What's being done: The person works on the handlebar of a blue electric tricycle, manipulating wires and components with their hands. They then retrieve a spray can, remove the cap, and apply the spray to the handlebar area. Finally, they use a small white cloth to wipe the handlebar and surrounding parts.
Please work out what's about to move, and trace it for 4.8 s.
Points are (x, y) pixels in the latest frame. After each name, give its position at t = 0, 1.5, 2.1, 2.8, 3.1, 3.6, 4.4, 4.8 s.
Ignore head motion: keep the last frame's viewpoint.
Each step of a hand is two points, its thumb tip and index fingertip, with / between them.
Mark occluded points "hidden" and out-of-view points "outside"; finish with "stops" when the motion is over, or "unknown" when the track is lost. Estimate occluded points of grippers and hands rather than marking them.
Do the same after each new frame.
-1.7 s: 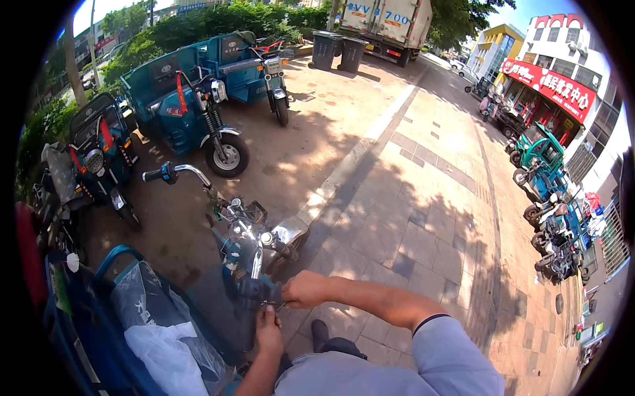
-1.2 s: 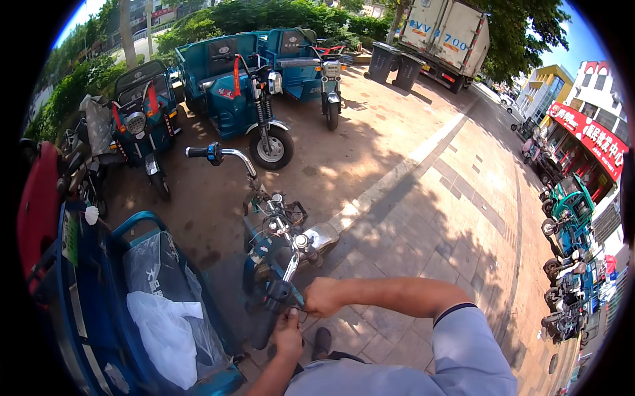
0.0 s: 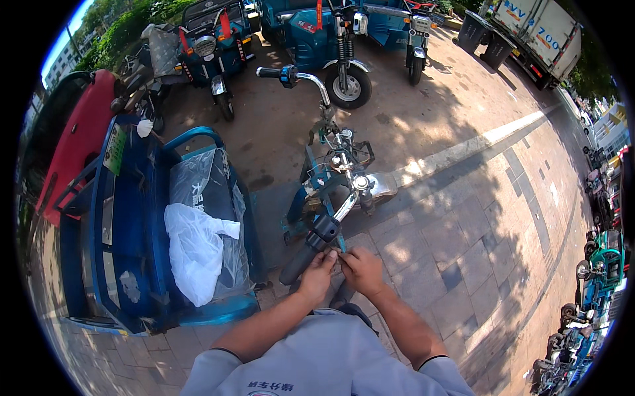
plain black throttle grip: (299, 262) (264, 301) (156, 289) (182, 257) (189, 247) stops
black throttle grip with red button: hidden hidden hidden (212, 273) (212, 273) (212, 273) (180, 287) (220, 319)
thin metal hex key: (340, 253) (318, 299) (294, 301) (301, 291) (277, 295) (243, 284) (253, 292) (269, 300)
left hand: (333, 252)/(338, 253) (253, 304)/(261, 314) (152, 306)/(168, 297) (170, 255)/(175, 262) (176, 245)/(182, 252) (177, 248)/(180, 249) (145, 276)/(151, 273) (172, 372)/(178, 354)
right hand: (346, 264)/(342, 257) (316, 307)/(317, 308) (291, 310)/(290, 310) (297, 301)/(303, 302) (274, 302)/(281, 307) (237, 294)/(240, 297) (254, 303)/(251, 303) (262, 314)/(258, 300)

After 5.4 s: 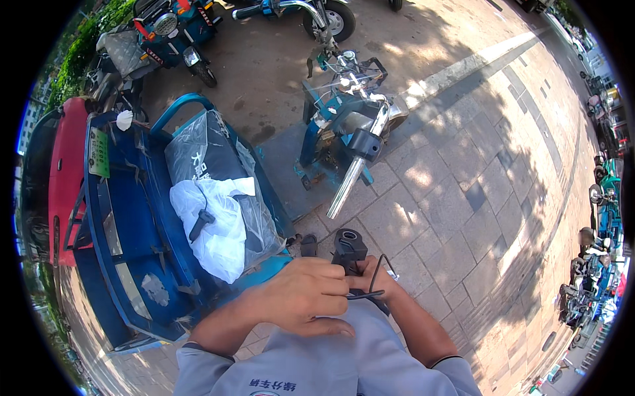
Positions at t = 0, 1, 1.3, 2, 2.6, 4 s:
black throttle grip with red button: (349, 257) (340, 237) (337, 231) (316, 233) (307, 236) (309, 233)
thin metal hex key: hidden hidden hidden hidden (403, 252) (395, 223)
left hand: (347, 333)/(327, 310) (302, 250)/(297, 232) (304, 257)/(317, 249) (288, 247)/(317, 252) (285, 242)/(317, 255) (333, 220)/(314, 202)
right hand: (338, 284)/(337, 276) (308, 255)/(320, 256) (306, 251)/(314, 257) (373, 280)/(384, 276) (397, 260)/(396, 258) (382, 234)/(378, 235)

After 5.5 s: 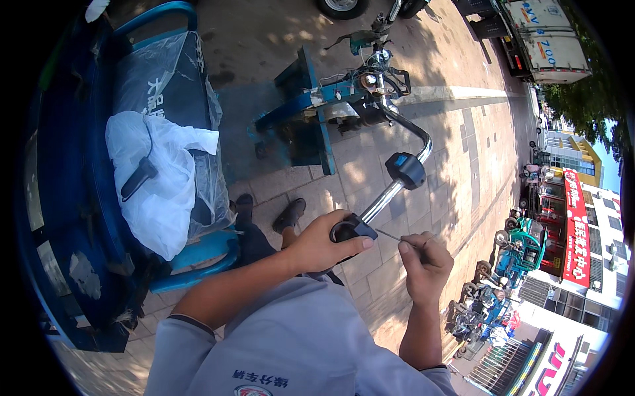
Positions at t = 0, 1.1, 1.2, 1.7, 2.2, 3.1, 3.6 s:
thin metal hex key: (391, 236) (367, 216) (356, 216) hidden hidden (329, 196) (317, 190)
left hand: (371, 246)/(359, 228) (372, 254)/(350, 209) (371, 255)/(353, 212) (366, 247)/(357, 231) (351, 240)/(347, 205) (363, 243)/(355, 216) (358, 240)/(355, 212)
right hand: (402, 245)/(405, 242) (391, 217)/(387, 209) (389, 215)/(382, 205) (353, 218)/(347, 207) (324, 189)/(323, 187) (333, 205)/(329, 192) (334, 206)/(336, 195)

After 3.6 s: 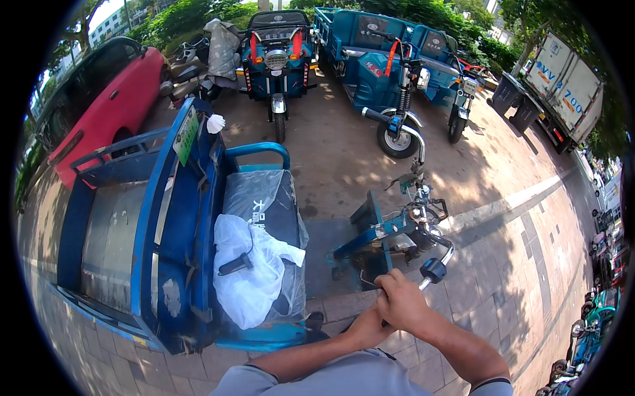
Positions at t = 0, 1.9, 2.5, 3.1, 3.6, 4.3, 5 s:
black throttle grip with red button: hidden (395, 303) (412, 296) stops
thin metal hex key: (368, 282) (469, 307) (385, 334) (434, 326) (433, 326) (444, 292) (440, 294)
thin metal hex key: hidden (447, 324) (431, 326) (414, 327) (403, 330) (402, 307) (401, 283)
left hand: (399, 326)/(399, 306) (399, 277)/(418, 289) (406, 313)/(415, 301) (383, 321)/(385, 312) (396, 325)/(401, 327) (396, 283)/(402, 284) (398, 292)/(401, 292)
right hand: (378, 293)/(380, 286) (459, 315)/(454, 313) (388, 344)/(390, 333) (421, 342)/(426, 343) (416, 342)/(420, 345) (433, 291)/(431, 297) (428, 298)/(431, 297)

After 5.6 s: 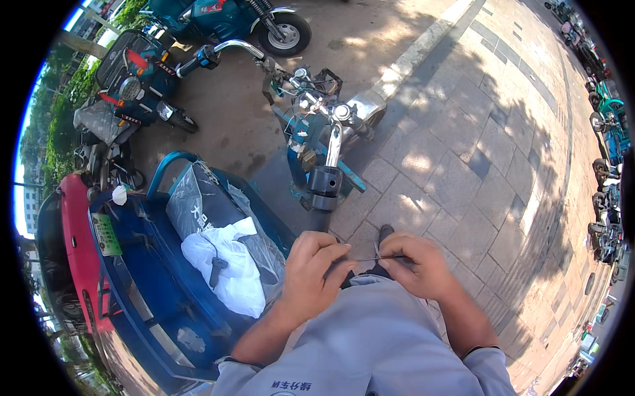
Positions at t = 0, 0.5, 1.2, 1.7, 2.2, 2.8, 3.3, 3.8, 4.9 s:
thin metal hex key: (375, 258) (405, 221) (362, 224) (361, 221) (345, 214) (358, 205) hidden hidden hidden
left hand: (347, 262)/(341, 252) (396, 255)/(392, 250) (339, 224)/(344, 222) (333, 221)/(338, 219) (324, 215)/(330, 215) (336, 201)/(344, 203) (360, 213)/(356, 203) (365, 213)/(360, 206) (389, 231)/(391, 232)
right hand: (384, 265)/(384, 257) (406, 235)/(402, 226) (364, 228)/(363, 223) (364, 224)/(364, 215) (352, 215)/(347, 212) (360, 205)/(358, 208) (359, 215)/(350, 205) (366, 214)/(360, 199) (401, 226)/(392, 217)

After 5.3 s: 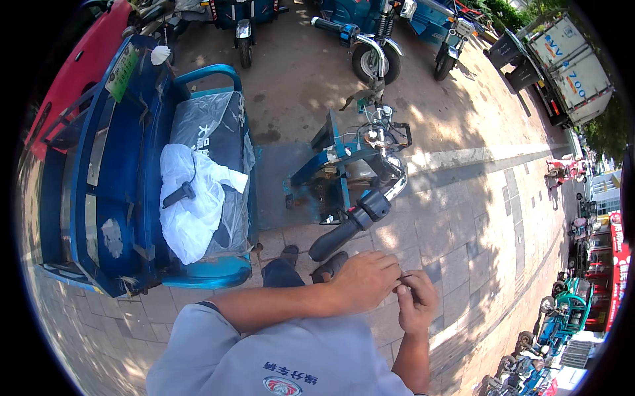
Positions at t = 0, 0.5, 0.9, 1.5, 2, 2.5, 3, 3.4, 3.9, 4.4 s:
black throttle grip with red button: (337, 236) (337, 236) (337, 236) (337, 236) (320, 232) (315, 224) (331, 225) (333, 224) (333, 221) (334, 215)
thin metal hex key: (405, 276) (410, 283) (379, 283) (394, 244) (372, 229) (371, 226) (377, 228) (375, 227) (361, 220) (352, 211)
left hand: (393, 286)/(392, 279) (379, 290)/(376, 283) (361, 272)/(358, 281) (348, 242)/(334, 233) (339, 229)/(329, 207) (337, 211)/(331, 201) (345, 228)/(336, 206) (348, 232)/(340, 209) (348, 231)/(338, 211) (348, 226)/(338, 207)
right hand: (397, 290)/(401, 278) (426, 275)/(424, 275) (399, 291)/(399, 284) (394, 255)/(399, 249) (371, 237)/(379, 231) (367, 237)/(374, 233) (378, 235)/(380, 230) (384, 225)/(380, 220) (370, 203)/(365, 206) (358, 197)/(353, 201)

